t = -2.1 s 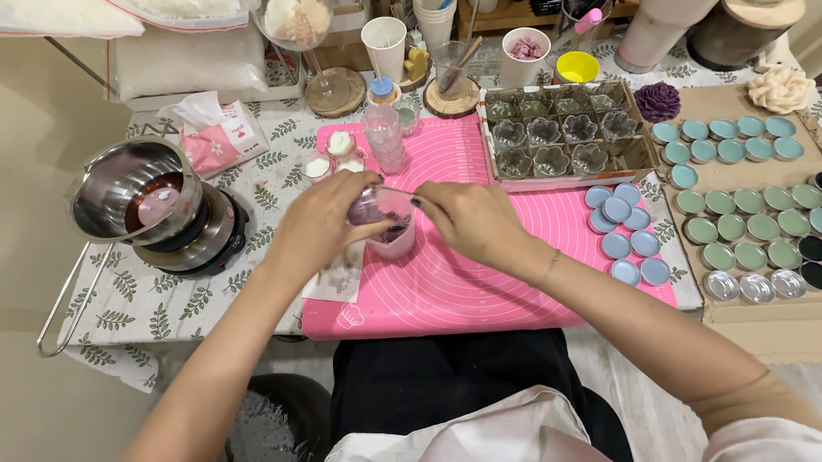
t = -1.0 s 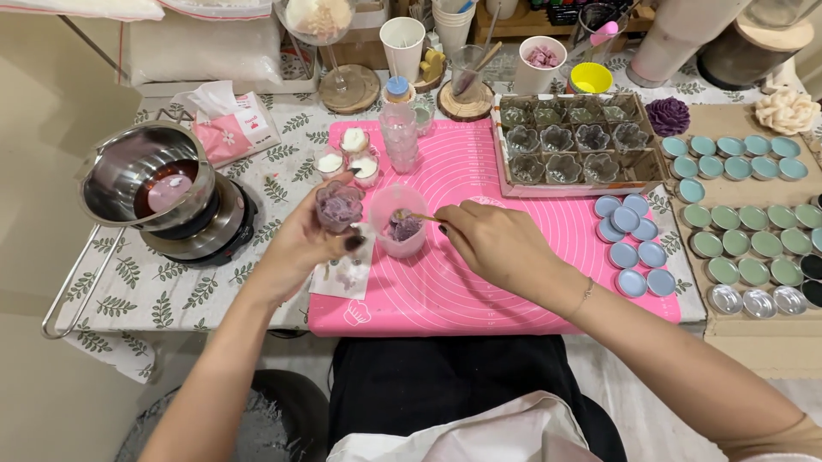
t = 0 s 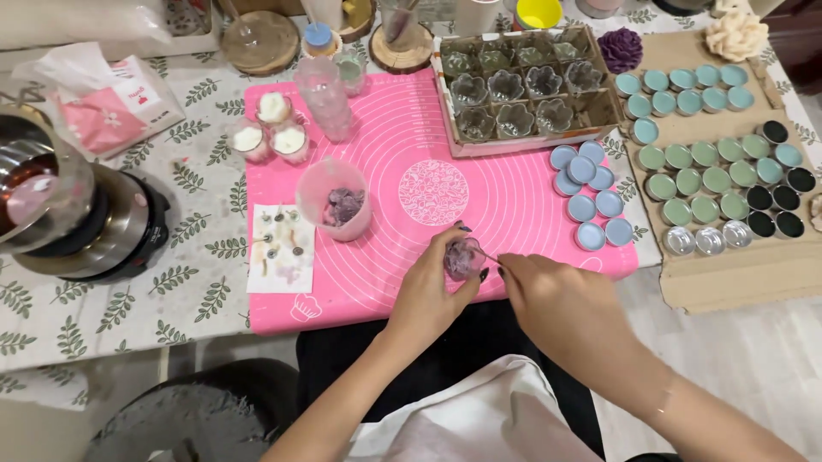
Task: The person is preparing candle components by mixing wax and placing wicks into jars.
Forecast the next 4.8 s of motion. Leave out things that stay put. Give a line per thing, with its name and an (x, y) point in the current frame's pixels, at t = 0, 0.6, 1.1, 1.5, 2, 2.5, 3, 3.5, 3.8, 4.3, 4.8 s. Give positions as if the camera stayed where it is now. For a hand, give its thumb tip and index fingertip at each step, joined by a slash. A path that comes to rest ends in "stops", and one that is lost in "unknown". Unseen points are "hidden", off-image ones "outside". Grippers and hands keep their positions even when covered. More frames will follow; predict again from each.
small gold metal spoon: (489, 258) (474, 234) (482, 239) (487, 245) (472, 239) (480, 239) (486, 244) (491, 244) (476, 240) (479, 237) (481, 235)
left hand: (479, 279)/(462, 234) (476, 264)/(459, 222) (476, 265)/(457, 214) (477, 261)/(456, 216) (477, 263)/(457, 218) (475, 263)/(460, 217) (473, 269)/(463, 218) (471, 271)/(463, 219) (485, 272)/(461, 217) (475, 268)/(461, 226) (478, 271)/(464, 225)
right hand: (506, 276)/(504, 267) (508, 241)/(506, 239) (516, 261)/(504, 252) (526, 283)/(500, 243) (505, 265)/(484, 228) (510, 261)/(496, 246) (510, 259)/(500, 240) (512, 256)/(504, 243) (495, 252)/(486, 235) (498, 245)/(504, 243) (504, 245)/(511, 242)

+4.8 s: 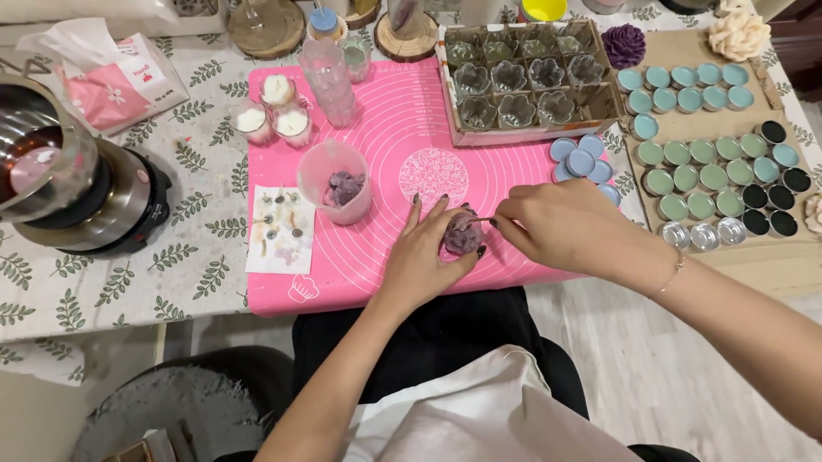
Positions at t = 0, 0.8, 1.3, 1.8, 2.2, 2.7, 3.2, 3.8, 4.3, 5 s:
small clear glass candle jar: (461, 234) (327, 181) (309, 177) (304, 177) (270, 177) (293, 177) (295, 174) (272, 174) (287, 171) (286, 180)
small gold metal spoon: (480, 219) (367, 162) (371, 158) (383, 167) (361, 174) (331, 175) (355, 172) (339, 157) (309, 176) (323, 184)
left hand: (475, 257)/(464, 211) (365, 204)/(307, 151) (327, 207)/(304, 149) (325, 206)/(300, 148) (295, 207)/(270, 146) (307, 208)/(303, 139) (302, 205)/(304, 136) (287, 211)/(272, 137) (304, 210)/(297, 131) (317, 208)/(303, 155)
right hand: (502, 230)/(509, 228) (406, 168)/(398, 162) (397, 164)/(393, 160) (410, 171)/(399, 162) (405, 183)/(384, 170) (362, 176)/(343, 168) (390, 176)/(374, 169) (386, 175)/(367, 157) (328, 183)/(337, 175) (348, 186)/(343, 190)

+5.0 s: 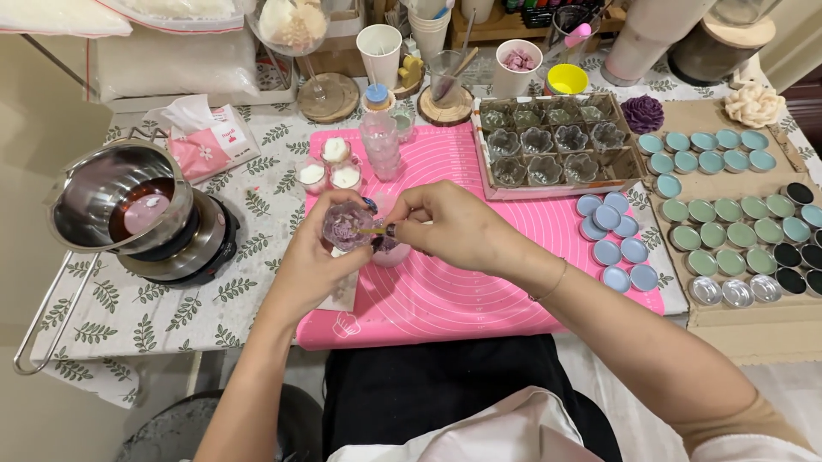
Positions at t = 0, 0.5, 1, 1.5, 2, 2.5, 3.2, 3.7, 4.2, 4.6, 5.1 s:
small clear glass candle jar: (347, 226) (358, 222) (350, 220) (350, 225) (360, 222) (351, 221) (357, 226) (354, 218) (343, 215) (368, 220) (363, 216)
small gold metal spoon: (378, 230) (382, 226) (371, 231) (377, 239) (379, 234) (374, 234) (377, 236) (384, 227) (382, 229) (394, 236) (386, 238)
left hand: (370, 250)/(362, 205) (383, 244)/(372, 203) (377, 237)/(360, 199) (378, 239)/(358, 205) (383, 236)/(353, 197) (377, 234)/(345, 202) (377, 240)/(347, 201) (376, 232)/(344, 196) (379, 233)/(338, 189) (377, 241)/(347, 179) (381, 238)/(352, 193)
right hand: (399, 232)/(394, 236) (399, 229)/(399, 229) (396, 245)/(385, 242) (401, 252)/(394, 250) (399, 245)/(395, 245) (395, 252)/(390, 245) (396, 243)/(396, 236) (406, 234)/(403, 232) (408, 239)/(402, 239) (411, 242)/(405, 242) (398, 253)/(384, 256)

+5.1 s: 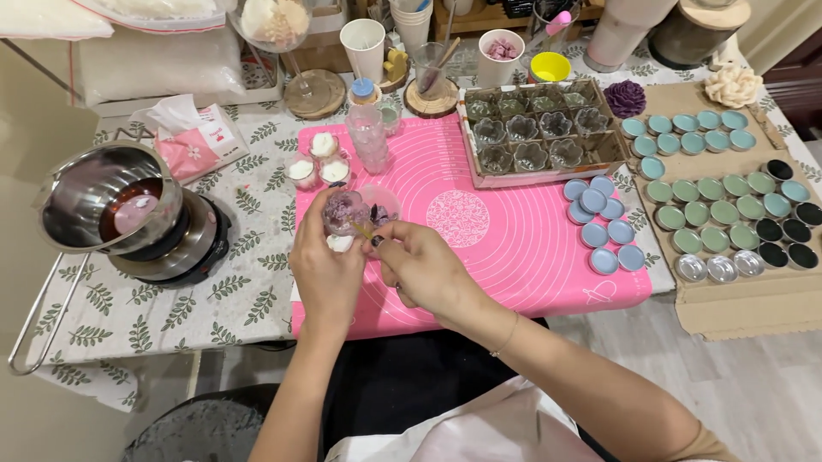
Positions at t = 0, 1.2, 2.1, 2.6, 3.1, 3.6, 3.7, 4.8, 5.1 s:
left hand: (363, 234)/(332, 190) (363, 229)/(330, 183) (370, 237)/(337, 183) (363, 233)/(327, 187) (370, 235)/(338, 181) (369, 217)/(324, 192) (370, 219)/(324, 193) (371, 241)/(336, 191) (371, 241)/(336, 197)
right hand: (380, 248)/(367, 252) (400, 243)/(384, 250) (383, 240)/(369, 250) (379, 244)/(368, 249) (389, 239)/(377, 249) (390, 244)/(374, 245) (391, 238)/(378, 242) (388, 245)/(380, 253) (389, 245)/(381, 251)

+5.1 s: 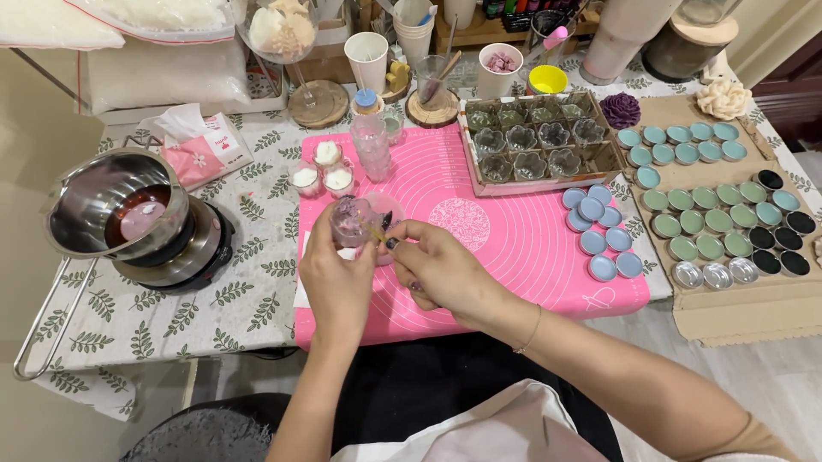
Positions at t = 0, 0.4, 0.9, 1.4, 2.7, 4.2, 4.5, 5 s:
small clear glass candle jar: (353, 222) (350, 224) (331, 236) (326, 237) (333, 226) (360, 206) stops
small gold metal spoon: (379, 236) (395, 212) (401, 236) (400, 229) (363, 219) (373, 199) (390, 212) (378, 204)
left hand: (375, 245)/(342, 203) (374, 232)/(338, 204) (354, 242)/(315, 216) (349, 240)/(314, 220) (354, 239)/(319, 204) (359, 211)/(365, 171) (351, 219)/(370, 179) (353, 219)/(368, 185)
right hand: (393, 249)/(385, 255) (420, 232)/(409, 236) (417, 259)/(418, 248) (419, 255)/(417, 240) (397, 245)/(384, 222) (404, 216)/(390, 198) (423, 221)/(408, 209) (414, 220)/(394, 204)

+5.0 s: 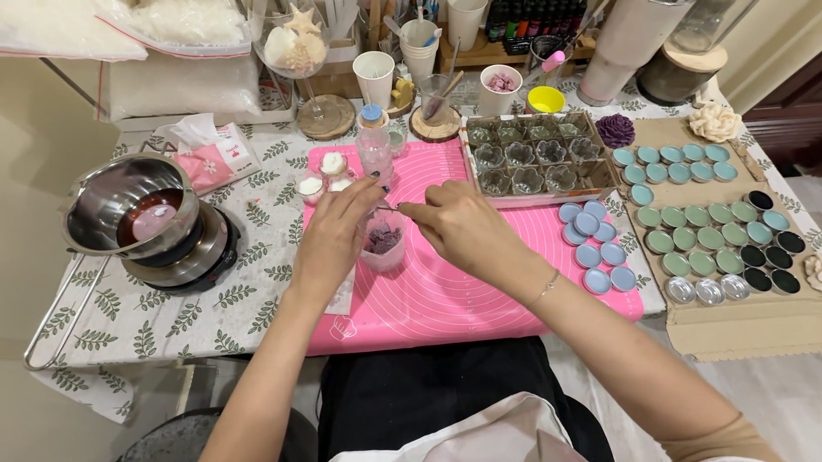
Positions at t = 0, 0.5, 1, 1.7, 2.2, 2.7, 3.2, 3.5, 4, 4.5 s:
small clear glass candle jar: (369, 212) (350, 207) (344, 205) (350, 218) (346, 213) (345, 214) (349, 218) (346, 222) (349, 223) (350, 228)
small gold metal spoon: (388, 208) (414, 235) (401, 233) (370, 222) (364, 217) (373, 214) (375, 225) (364, 226) (368, 229) (372, 231)
left hand: (362, 222)/(378, 189) (352, 211)/(346, 181) (351, 215)/(340, 180) (364, 230)/(349, 193) (354, 221)/(338, 185) (353, 224)/(335, 188) (349, 225)/(338, 189) (352, 222)/(336, 191) (369, 240)/(358, 198) (361, 238)/(354, 205)
right hand: (421, 224)/(403, 208) (438, 257)/(420, 232) (437, 263)/(416, 233) (399, 252)/(387, 232) (404, 247)/(382, 221) (416, 250)/(393, 222) (402, 249)/(396, 230) (399, 261)/(382, 234) (401, 254)/(389, 238) (405, 253)/(393, 234)

